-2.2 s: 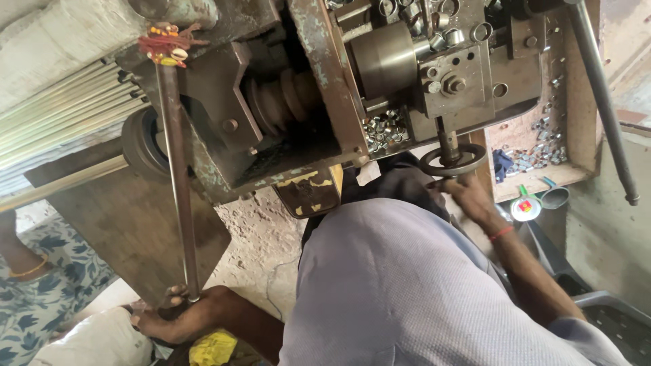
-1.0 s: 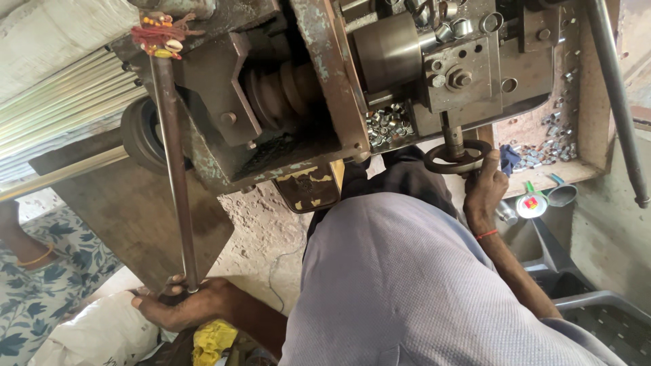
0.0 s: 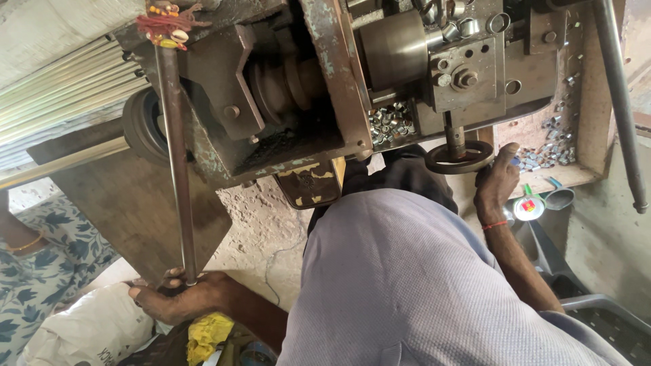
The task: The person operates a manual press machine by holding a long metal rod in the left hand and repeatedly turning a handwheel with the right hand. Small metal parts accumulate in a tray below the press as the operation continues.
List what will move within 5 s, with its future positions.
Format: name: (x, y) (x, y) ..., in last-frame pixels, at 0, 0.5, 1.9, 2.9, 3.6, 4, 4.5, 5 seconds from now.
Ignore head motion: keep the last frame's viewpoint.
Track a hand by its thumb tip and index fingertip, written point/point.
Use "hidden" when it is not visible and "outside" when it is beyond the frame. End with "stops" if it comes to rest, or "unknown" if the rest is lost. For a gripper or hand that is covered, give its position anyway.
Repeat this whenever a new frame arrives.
long metal lever with red thread: (177, 155) (173, 158) (179, 161) (210, 153) (202, 154) (216, 159) (211, 161) (215, 169)
metal handwheel: (459, 157) (457, 157) (457, 155) (451, 146) (458, 177) stops
left hand: (134, 295)/(131, 277) (129, 294)/(132, 282) (133, 302)/(153, 285) (270, 262)/(242, 235) (266, 259)/(237, 236) (276, 260)/(246, 237) stops
right hand: (518, 148)/(485, 178) (516, 144)/(489, 173) (449, 172)/(440, 172) (438, 163)/(436, 152) (496, 137)/(519, 125) (469, 119)/(494, 110) (515, 43)/(536, 5) outside

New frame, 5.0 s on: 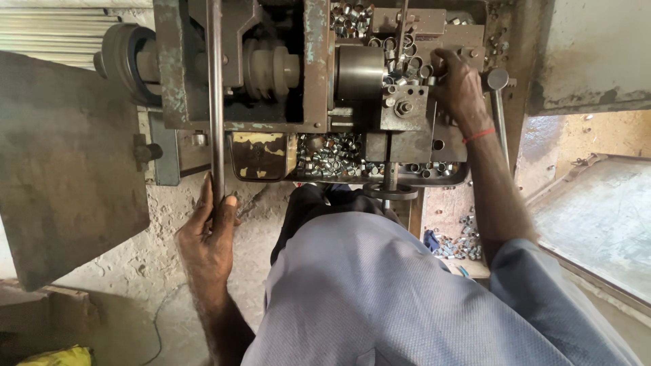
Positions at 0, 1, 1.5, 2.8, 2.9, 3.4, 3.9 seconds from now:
long metal lever with red thread: (217, 97) (234, 124) (224, 132) (206, 145) (210, 136) (218, 121) (216, 104)
left hand: (233, 202)/(211, 177) (253, 214)/(231, 186) (252, 222)/(229, 190) (233, 220)/(208, 201) (232, 227)/(210, 203) (235, 221)/(212, 195) (234, 218)/(214, 194)
right hand: (436, 82)/(439, 51) (452, 78)/(452, 64) (429, 79)/(427, 67) (412, 55)/(411, 48) (394, 55)/(385, 44) (399, 60)/(397, 60) (403, 73)/(383, 32)

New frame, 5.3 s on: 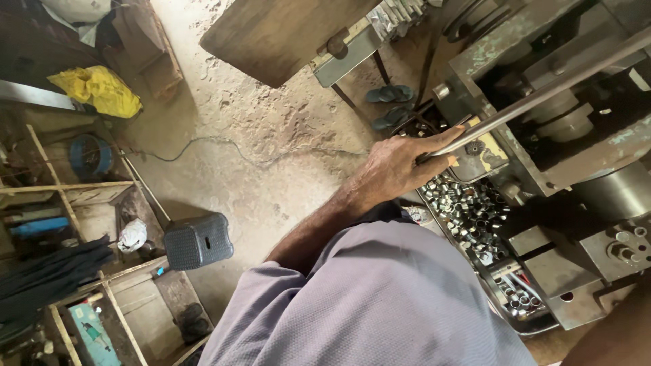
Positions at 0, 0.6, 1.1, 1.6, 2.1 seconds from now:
long metal lever with red thread: (539, 98) (549, 95) (548, 79) (507, 23) (583, 2)
left hand: (455, 166)/(462, 125) (445, 166)/(458, 133) (423, 167)/(436, 139) (408, 125)/(442, 99) (434, 108)/(479, 100)
right hand: (635, 227)/outside (645, 239)/outside (631, 273)/outside (602, 266)/(608, 273) (578, 290)/(582, 301)

